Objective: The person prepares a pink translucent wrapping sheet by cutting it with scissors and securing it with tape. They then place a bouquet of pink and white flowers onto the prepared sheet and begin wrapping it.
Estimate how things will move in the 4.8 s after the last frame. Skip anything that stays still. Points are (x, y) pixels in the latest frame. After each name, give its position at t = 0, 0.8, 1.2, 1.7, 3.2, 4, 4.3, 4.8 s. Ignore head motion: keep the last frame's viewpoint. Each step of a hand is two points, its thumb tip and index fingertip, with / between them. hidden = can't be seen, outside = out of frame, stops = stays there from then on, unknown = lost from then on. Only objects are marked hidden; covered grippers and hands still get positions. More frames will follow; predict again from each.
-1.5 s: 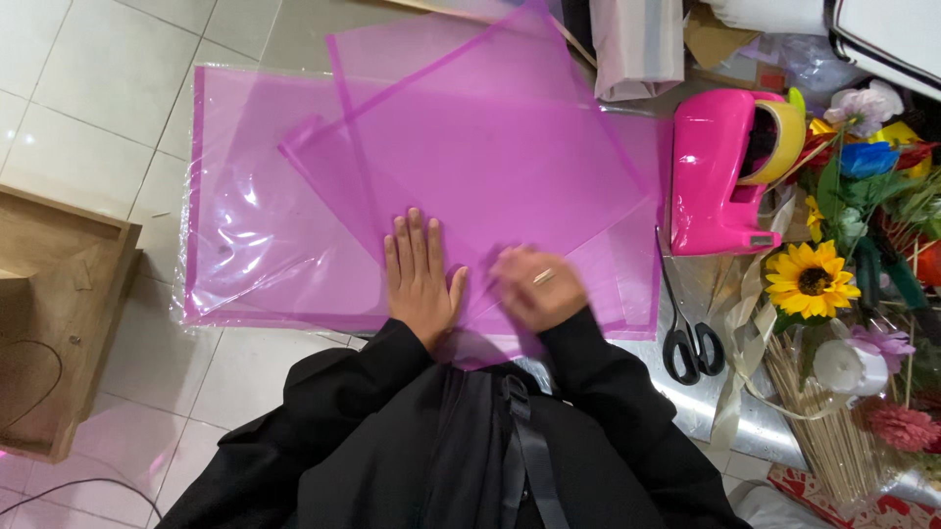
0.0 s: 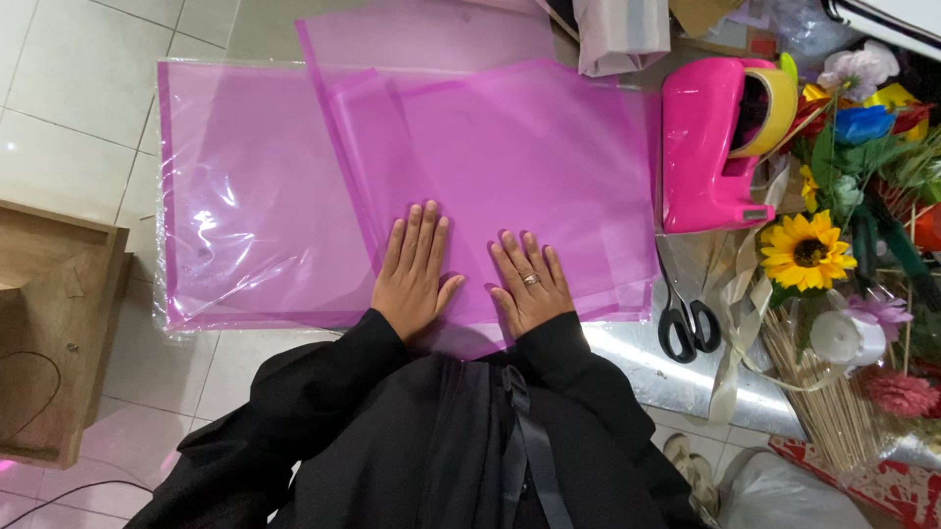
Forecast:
pale pink folded paper bundle: (622, 34) (622, 34) outside (625, 28) stops
piece of clear tape: hidden hidden hidden hidden hidden (741, 222) (734, 233) (732, 238)
right hand: (492, 297)/(492, 253) (567, 144)/(583, 108) (565, 56)/outside (483, 192)/(482, 151) (745, 205)/(755, 210) (750, 220)/(807, 202) (751, 237)/(788, 225) (748, 245)/(783, 241)

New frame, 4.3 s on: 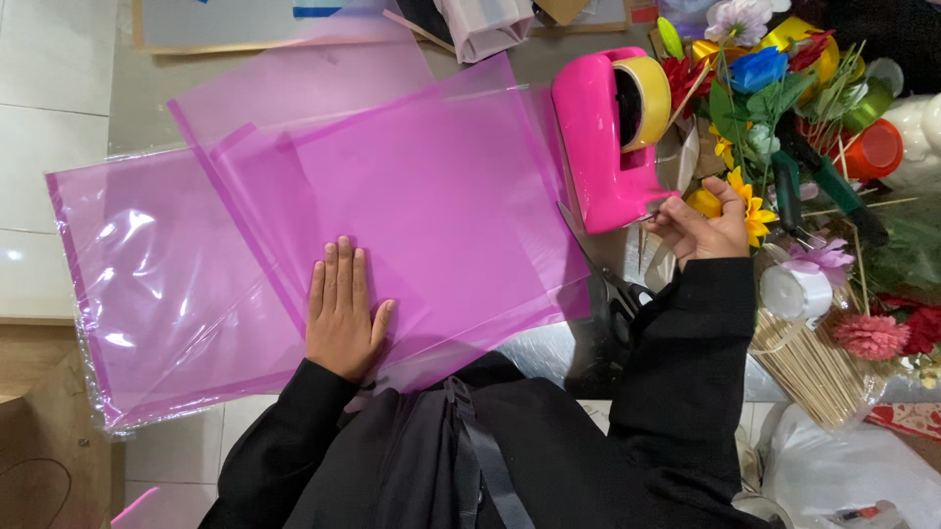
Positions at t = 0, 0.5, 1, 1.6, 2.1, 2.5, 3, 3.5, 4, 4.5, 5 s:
piece of clear tape: (657, 207) (657, 213) (651, 217) (596, 265) (439, 306) (436, 307) hidden hidden hidden hidden hidden
left hand: (395, 306)/(361, 257) (396, 305)/(361, 256) (396, 306)/(360, 256) (395, 306)/(359, 260) (396, 306)/(359, 259) (395, 306)/(359, 258) (380, 292)/(348, 248) (284, 207)/(230, 187) (256, 192)/(208, 159) (411, 239)/(372, 195) (431, 243)/(394, 197)
right hand: (671, 209)/(709, 188) (671, 218)/(707, 205) (666, 216)/(681, 221) (603, 263)/(629, 261) (432, 311)/(462, 306) (430, 314)/(459, 303) (395, 364)/(396, 327) (383, 394)/(387, 336) (450, 339)/(427, 321) (476, 306)/(488, 303) (462, 289)/(487, 249)

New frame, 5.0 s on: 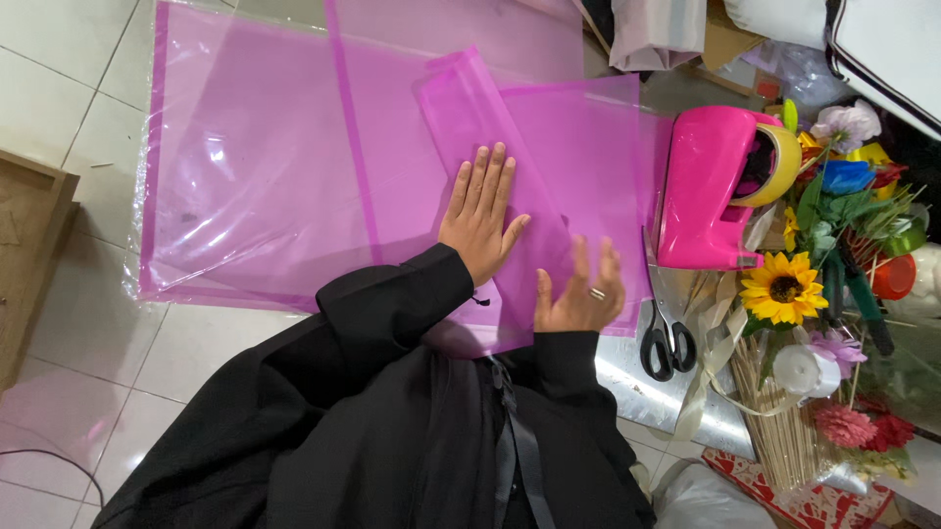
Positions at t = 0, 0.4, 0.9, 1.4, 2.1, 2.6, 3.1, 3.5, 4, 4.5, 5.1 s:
pink translucent wrapping sheet: (541, 198) (539, 197) (543, 195) (541, 196) (537, 195) (507, 203) (501, 204) (493, 207) (497, 203) (501, 197) (494, 203)
left hand: (532, 222)/(514, 165) (529, 190)/(503, 133) (535, 168)/(530, 115) (549, 216)/(560, 174) (473, 196)/(456, 145) (458, 292)/(493, 293) (437, 281)/(469, 271) (412, 308)/(467, 267) (495, 306)/(511, 274) (508, 294)/(503, 291) (484, 300)/(472, 311)
right hand: (545, 275)/(588, 246) (517, 279)/(536, 247) (512, 286)/(537, 247) (503, 292)/(551, 249) (533, 276)/(556, 247) (473, 358)/(469, 319) (488, 336)/(480, 312) (470, 351)/(502, 303) (497, 319)/(552, 282) (499, 316)/(547, 282) (495, 301)/(496, 288)

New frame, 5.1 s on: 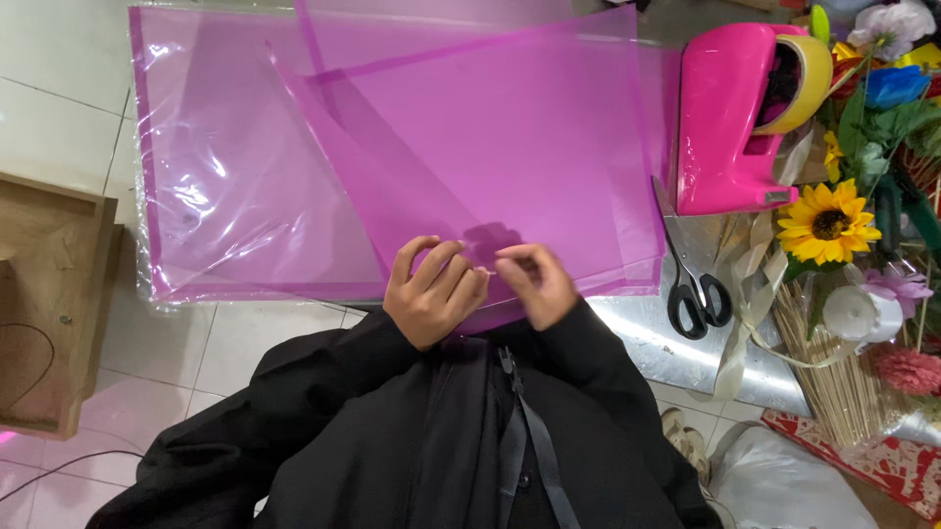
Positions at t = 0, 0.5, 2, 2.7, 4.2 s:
pink translucent wrapping sheet: (485, 169) (486, 172) (495, 176) (506, 174) (525, 173)
left hand: (480, 270)/(471, 284) (475, 299)/(467, 281) (439, 214)/(392, 167) (426, 247)/(354, 193) (522, 226)/(532, 183)
right hand: (501, 272)/(502, 260) (472, 274)/(481, 275) (487, 280)/(528, 264) (457, 325)/(466, 287) (511, 285)/(574, 274)

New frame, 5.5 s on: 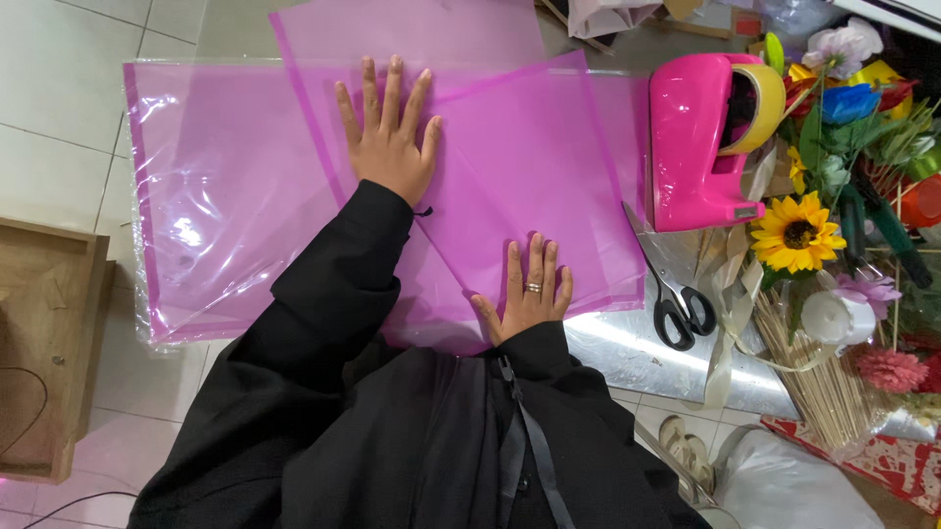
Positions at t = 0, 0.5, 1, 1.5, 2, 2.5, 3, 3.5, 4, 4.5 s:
pink translucent wrapping sheet: (507, 198) (504, 195) (506, 195) (507, 192) (503, 196) (507, 189) (508, 189) (509, 186) (486, 193) (475, 203)
piece of clear tape: hidden hidden hidden hidden hidden hidden (751, 211) (734, 219) (503, 263) hidden
left hand: (441, 123)/(426, 71) (511, 219)/(527, 178) (453, 115)/(449, 70) (526, 266)/(541, 224) (537, 285)/(541, 224) (539, 285)/(541, 222) (538, 284)/(541, 222) (539, 282)/(542, 220) (491, 300)/(484, 259) (454, 305)/(459, 279)
right hand: (473, 304)/(516, 251) (469, 304)/(517, 251) (497, 306)/(541, 262) (493, 307)/(538, 263) (724, 260)/(730, 248) (736, 205)/(750, 208) (762, 210)/(793, 192) (748, 217)/(787, 215) (486, 355)/(509, 271) (489, 321)/(492, 273)

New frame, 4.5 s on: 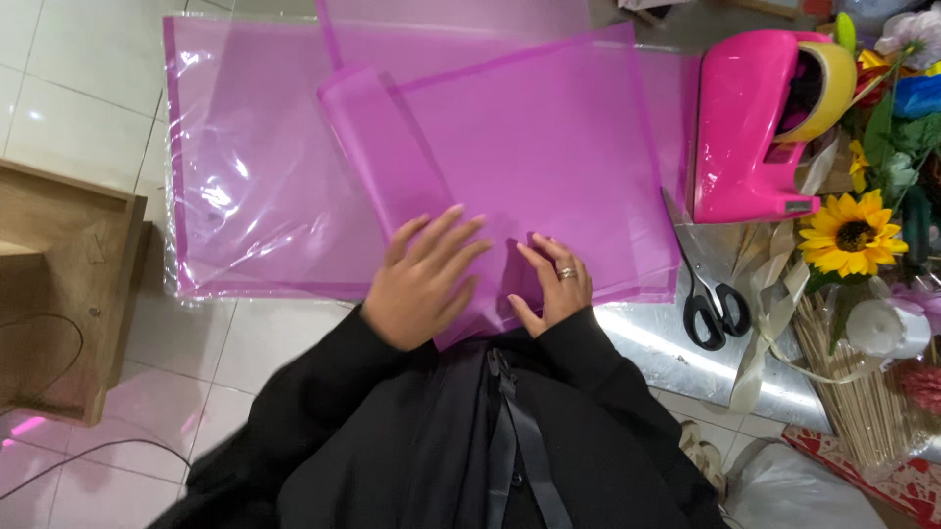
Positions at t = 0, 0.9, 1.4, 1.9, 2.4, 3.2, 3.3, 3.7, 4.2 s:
left hand: (479, 282)/(486, 256) (502, 300)/(481, 280) (495, 300)/(479, 286) (480, 278)/(468, 275) (474, 314)/(463, 301) (460, 313)/(473, 255) (463, 302)/(466, 230) (439, 256)/(398, 202) (436, 254)/(394, 202)
right hand: (512, 303)/(520, 254) (490, 317)/(533, 250) (482, 320)/(542, 242) (495, 304)/(547, 218) (474, 302)/(483, 294) stops

